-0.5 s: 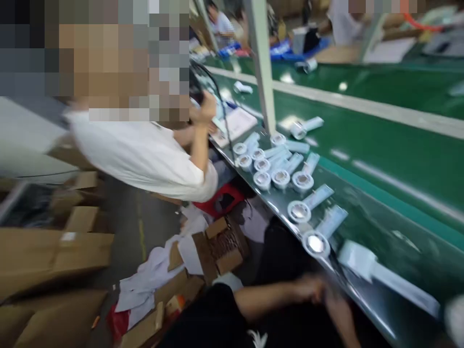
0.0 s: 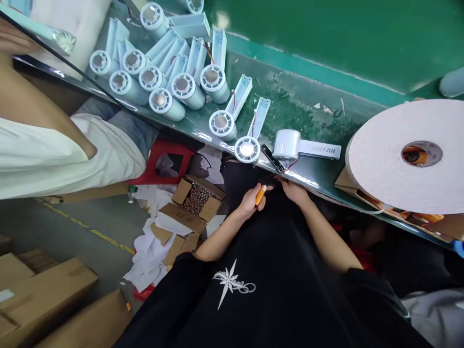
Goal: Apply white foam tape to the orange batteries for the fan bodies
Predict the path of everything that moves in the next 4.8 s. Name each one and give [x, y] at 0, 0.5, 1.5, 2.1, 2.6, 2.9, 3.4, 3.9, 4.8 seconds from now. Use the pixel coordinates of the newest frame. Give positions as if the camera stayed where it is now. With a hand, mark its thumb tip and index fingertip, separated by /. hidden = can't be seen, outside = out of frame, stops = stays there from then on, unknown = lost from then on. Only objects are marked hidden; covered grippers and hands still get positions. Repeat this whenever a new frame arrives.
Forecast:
white foam tape roll: [419, 155] [419, 155] [419, 155] [419, 155] [449, 154] outside [411, 152] [401, 160] [439, 191]
orange battery: [260, 194] [270, 195] [265, 193] [276, 202] [367, 181] [342, 194] [368, 176] [365, 168] hidden
left hand: [259, 181]/[272, 189] [277, 190]/[274, 195] [263, 196]/[265, 204] [370, 215]/[375, 191] outside outside [362, 190]/[438, 156] [367, 165]/[432, 177] [391, 235]/outside

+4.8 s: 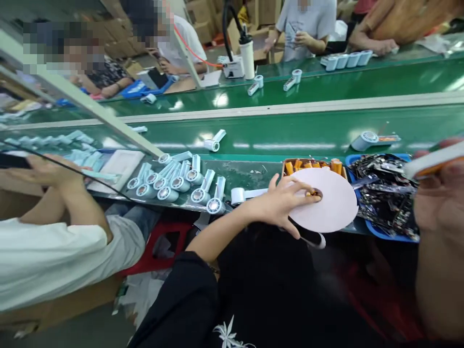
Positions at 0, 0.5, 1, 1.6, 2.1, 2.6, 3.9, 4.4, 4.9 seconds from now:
orange battery: hidden hidden [377, 157] [278, 146] [278, 146] [289, 137] stops
light blue fan body: [215, 141] [212, 136] [258, 144] [271, 151] [276, 150] [280, 140] stops
left hand: [300, 233]/[319, 198] [220, 145]/[214, 136] [246, 141]/[251, 140] [267, 141]/[269, 140] [272, 136]/[274, 136] [293, 213]/[312, 198] unknown

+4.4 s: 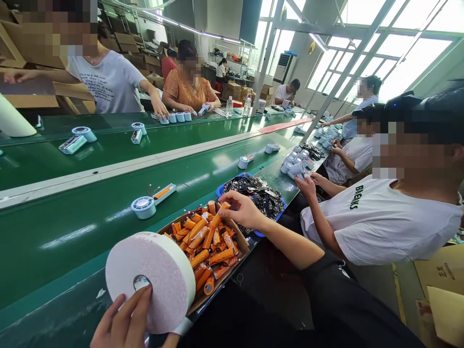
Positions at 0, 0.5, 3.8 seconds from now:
orange battery: [219, 216] [216, 220] [247, 223]
right hand: [216, 215]/[218, 207] [216, 227]/[208, 221] [242, 243]/[253, 210]

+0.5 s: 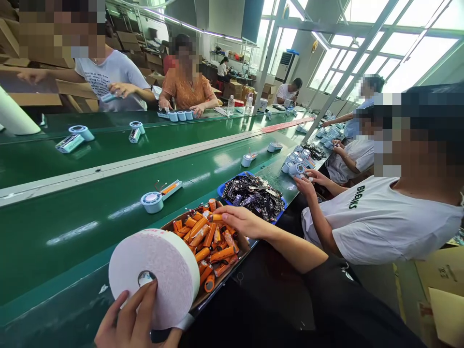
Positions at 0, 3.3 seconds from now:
orange battery: [217, 217] [247, 221]
right hand: [216, 224]/[209, 218] [242, 240]/[253, 208]

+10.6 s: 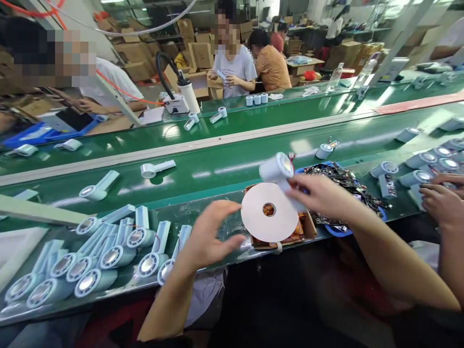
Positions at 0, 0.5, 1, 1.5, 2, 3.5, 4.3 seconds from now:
white foam tape roll: [269, 212] [257, 211] [239, 220] [221, 229] [240, 225] [211, 224] [202, 238]
pale blue fan body with wired circuit board: [280, 172] [284, 152] [292, 166] stops
orange battery: hidden hidden hidden [299, 177] [281, 223] [250, 216] [256, 219]
left hand: [239, 240]/[239, 212] [250, 236]/[255, 210] unknown
right hand: [284, 191]/[281, 192] [287, 155]/[285, 151] [261, 281]/[265, 276] [297, 182]/[302, 177] [284, 245]/[296, 235] [269, 156]/[269, 158] [249, 225]/[247, 212]

